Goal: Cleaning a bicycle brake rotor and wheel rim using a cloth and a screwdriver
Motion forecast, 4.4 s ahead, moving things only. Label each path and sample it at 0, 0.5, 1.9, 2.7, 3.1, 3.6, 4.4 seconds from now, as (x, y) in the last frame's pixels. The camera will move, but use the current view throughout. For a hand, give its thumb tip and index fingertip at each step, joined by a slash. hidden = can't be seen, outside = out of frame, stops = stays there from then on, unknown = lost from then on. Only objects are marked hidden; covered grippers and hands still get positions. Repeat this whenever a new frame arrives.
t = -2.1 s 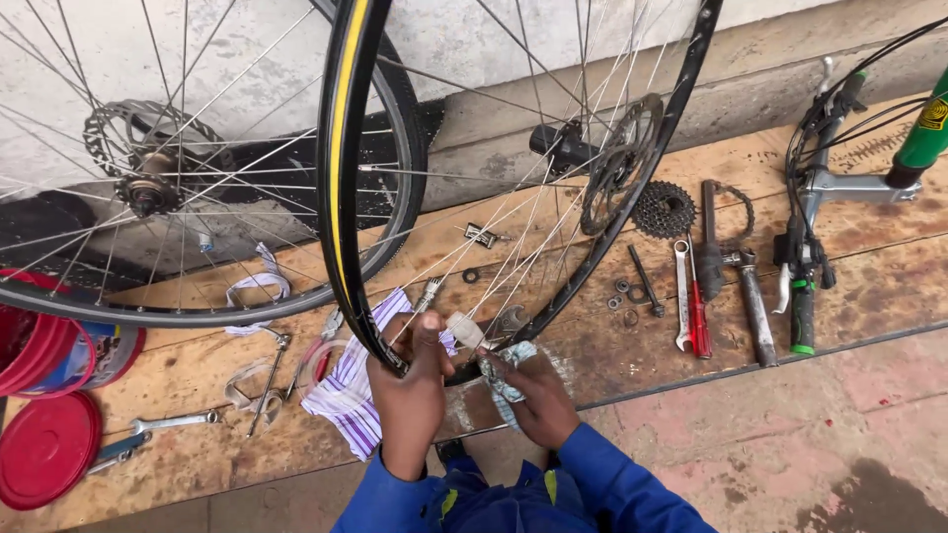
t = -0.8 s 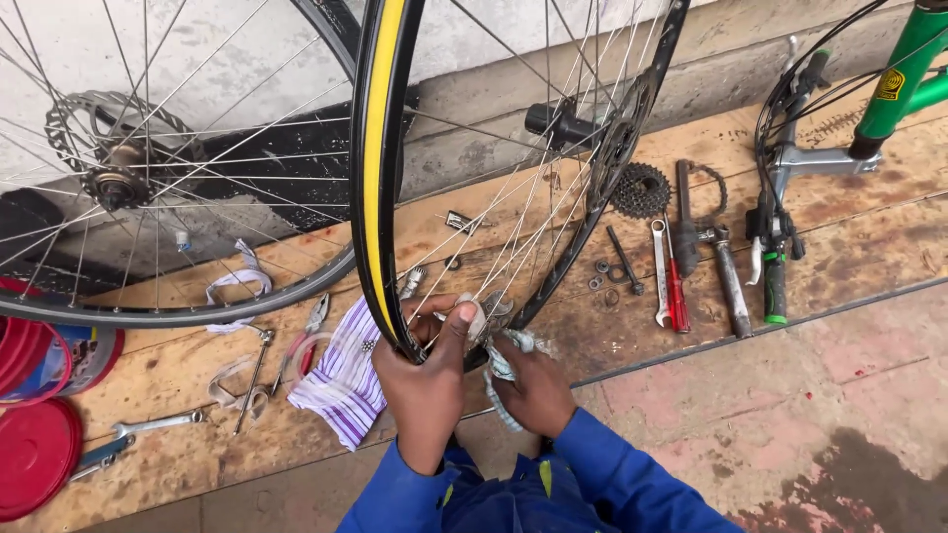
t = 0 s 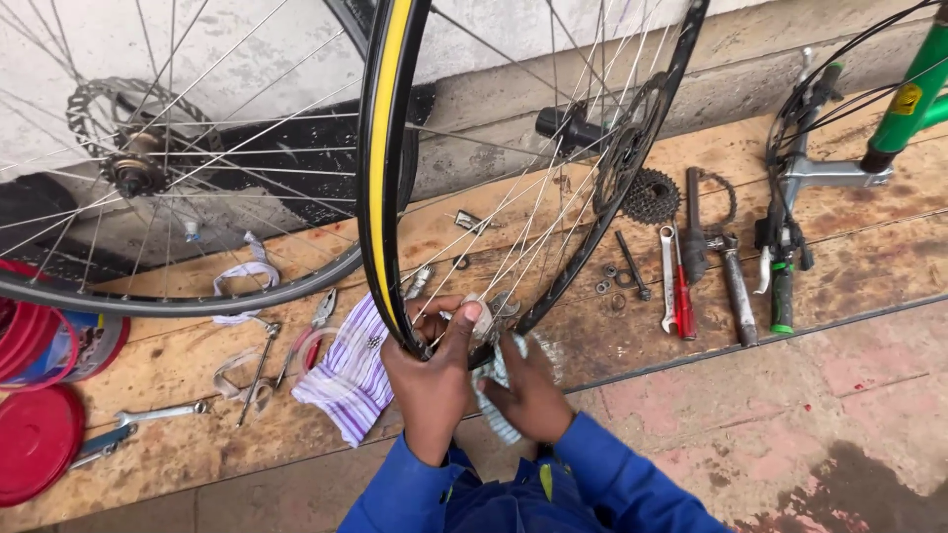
black bicycle wheel with yellow rim tape: (533, 126) (530, 127) (527, 125) (531, 118) (566, 108) (567, 102) (575, 120)
light blue checked cloth: (496, 382) (531, 373) (526, 345) (513, 321) (495, 317) (506, 331) (517, 364)
left hand: (471, 304)/(462, 304) (465, 305)/(454, 306) (460, 301)/(446, 310) (449, 290)/(436, 299) (475, 292)/(449, 256) (467, 283)/(476, 295) (471, 286)/(476, 294)
right hand: (473, 377)/(500, 330) (529, 370)/(515, 336) (522, 321)/(518, 320) (494, 360)/(503, 331) (478, 353)/(486, 345) (499, 343)/(504, 350) (512, 337)/(510, 314)

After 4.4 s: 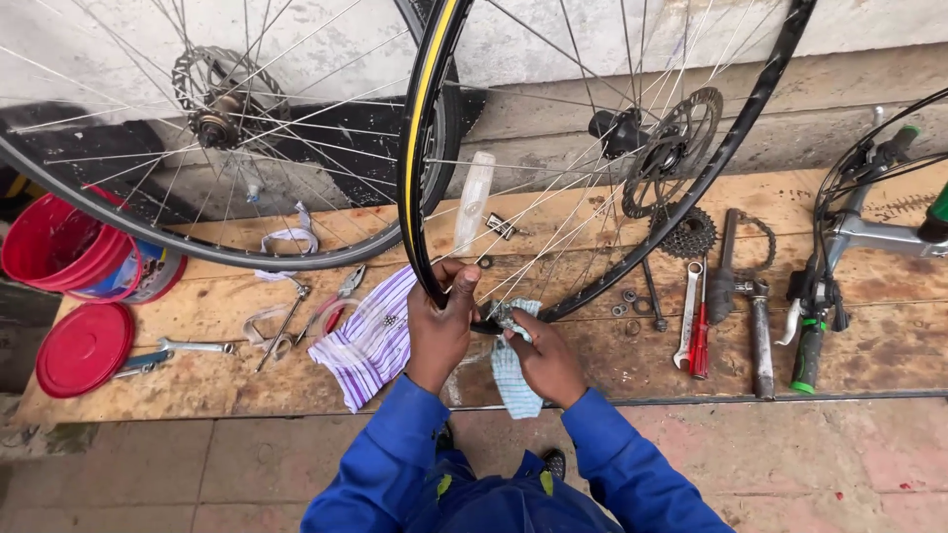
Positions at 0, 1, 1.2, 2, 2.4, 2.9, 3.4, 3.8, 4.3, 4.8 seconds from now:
black bicycle wheel with yellow rim tape: (597, 126) (581, 127) (586, 126) (589, 121) (588, 119) (586, 122) (575, 121) (571, 123) stops
light blue checked cloth: (512, 358) (538, 342) (515, 357) (491, 343) (486, 342) (486, 360) (483, 355) (480, 363) (516, 339) (506, 335)
left hand: (474, 267)/(479, 276) (466, 270)/(468, 278) (469, 270)/(472, 279) (470, 258)/(459, 268) (458, 273)/(474, 279) (451, 271)/(475, 285) (434, 270)/(458, 288) (435, 273)/(459, 290) (425, 269)/(447, 285) (418, 260)/(442, 279)
right hand: (512, 330)/(516, 310) (545, 344)/(536, 322) (517, 340)/(518, 317) (483, 339)/(485, 320) (476, 351)/(476, 330) (489, 344)/(483, 327) (478, 347)/(480, 341) (470, 334)/(484, 316) (517, 348)/(516, 329) (491, 334)/(516, 309)

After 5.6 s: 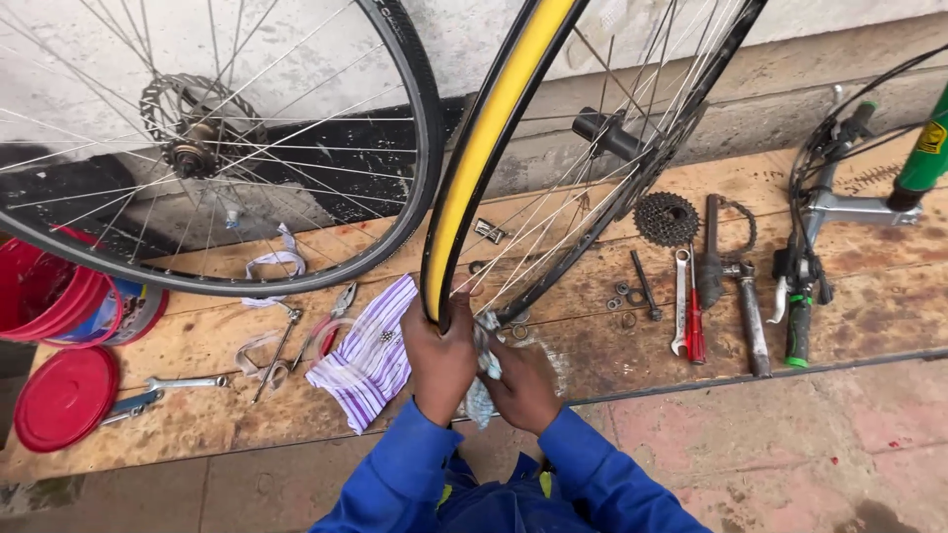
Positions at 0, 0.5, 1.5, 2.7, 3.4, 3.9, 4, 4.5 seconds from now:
black bicycle wheel with yellow rim tape: (582, 127) (571, 129) (554, 133) (544, 139) (546, 138) (573, 132) (569, 134) (561, 131)
light blue checked cloth: (483, 366) (499, 364) (483, 380) (520, 344) (510, 365) (494, 367) (510, 370) (485, 382)
left hand: (463, 290)/(468, 318) (476, 273)/(473, 283) (458, 274)/(449, 279) (452, 284)/(438, 290) (446, 277)/(424, 288) (480, 283)/(481, 281) (466, 278)/(470, 275) (466, 273)/(454, 270)
right hand: (485, 367)/(473, 323) (503, 363)/(495, 330) (473, 356)/(484, 313) (524, 346)/(519, 310) (510, 356)/(507, 322) (506, 379)/(492, 330) (530, 393)/(495, 337) (459, 350)/(469, 309)

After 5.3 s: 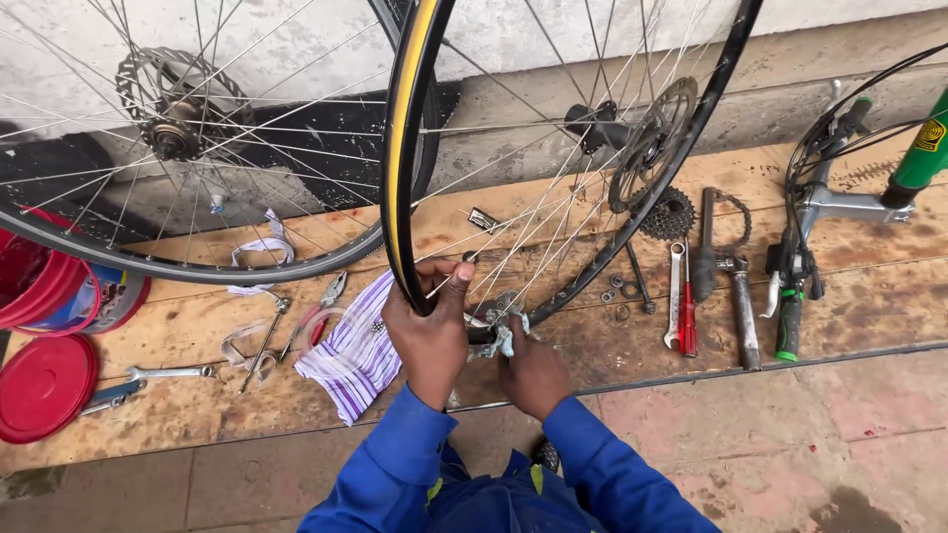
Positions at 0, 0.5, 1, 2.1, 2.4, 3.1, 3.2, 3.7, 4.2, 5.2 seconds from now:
black bicycle wheel with yellow rim tape: (569, 121) (571, 124) (570, 124) (568, 128) (562, 130) (584, 117) (581, 114) (575, 110) (588, 106) (588, 109)
light blue checked cloth: (502, 338) (503, 338) (510, 341) (517, 367) (522, 352) (486, 378) (486, 376) (484, 352) (496, 345) (494, 364)
left hand: (468, 263)/(452, 264) (469, 266)/(454, 269) (465, 263)/(450, 267) (463, 269)/(445, 277) (456, 273)/(439, 279) (483, 285)/(477, 269) (493, 298)/(472, 268) (455, 259)/(469, 270) (488, 259)/(477, 253) (485, 258)/(476, 255)
right hand: (500, 357)/(512, 316) (507, 366)/(514, 322) (521, 371)/(509, 321) (499, 354)/(520, 325) (511, 348)/(524, 317) (481, 356)/(466, 313) (480, 357)/(466, 306) (484, 355)/(482, 317) (497, 356)/(492, 311) (466, 337)/(482, 293)

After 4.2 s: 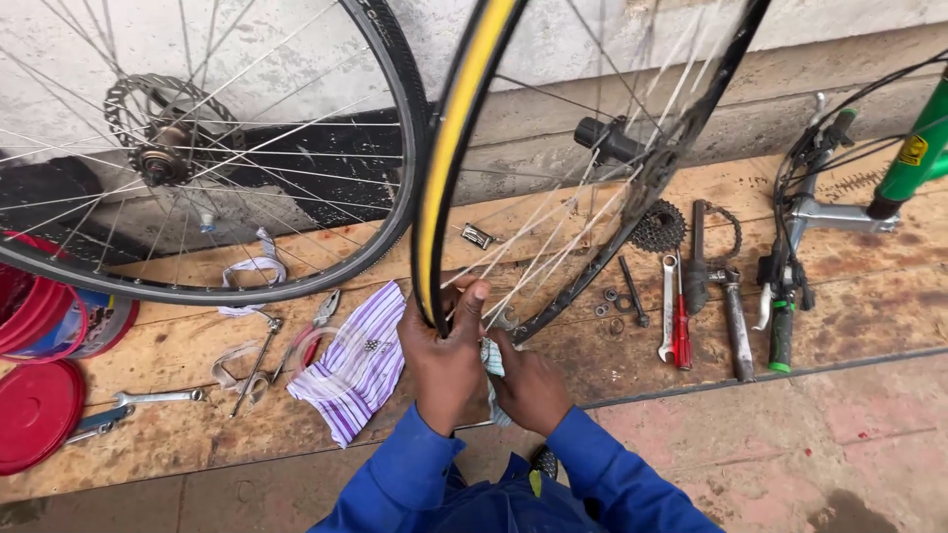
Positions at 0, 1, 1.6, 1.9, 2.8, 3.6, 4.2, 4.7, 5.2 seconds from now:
light blue checked cloth: (493, 366) (492, 385) (491, 386) (503, 375) (504, 358) (475, 369) (478, 390) (476, 387) (506, 362)
left hand: (484, 285)/(473, 279) (481, 284)/(472, 281) (472, 282)/(462, 278) (474, 281)/(461, 276) (481, 285)/(469, 282) (473, 285)/(485, 291) (476, 281)/(490, 291) (472, 285)/(483, 289) (469, 285)/(480, 293)
right hand: (494, 377)/(488, 331) (462, 359)/(478, 312) (494, 379)/(509, 329) (512, 387)/(515, 327) (475, 391)/(506, 350) (491, 368)/(481, 337) (472, 362)/(468, 333) (475, 355)/(483, 313) (531, 369)/(516, 338)

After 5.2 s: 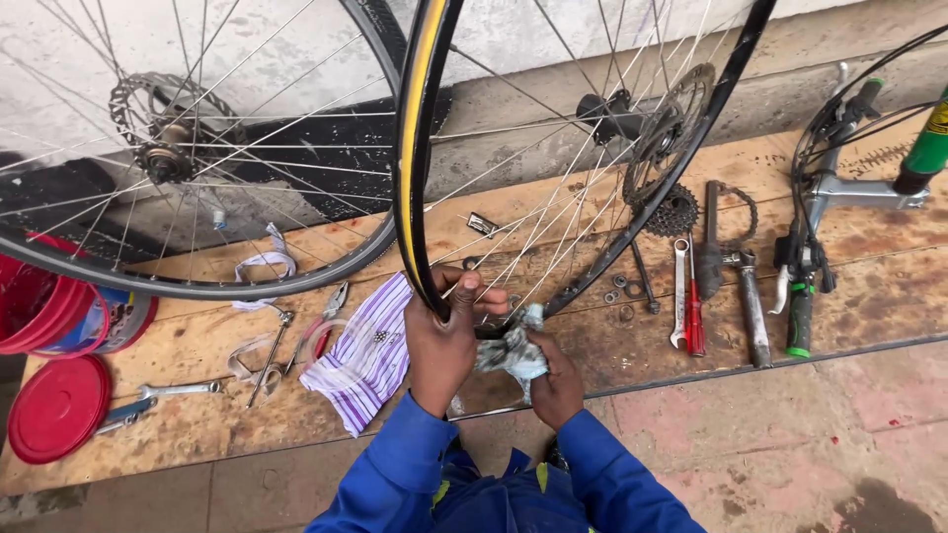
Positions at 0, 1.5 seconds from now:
light blue checked cloth: (512, 351) (483, 385)
left hand: (468, 274)/(480, 282) (503, 296)/(498, 279)
right hand: (538, 358)/(523, 327) (468, 347)/(464, 305)

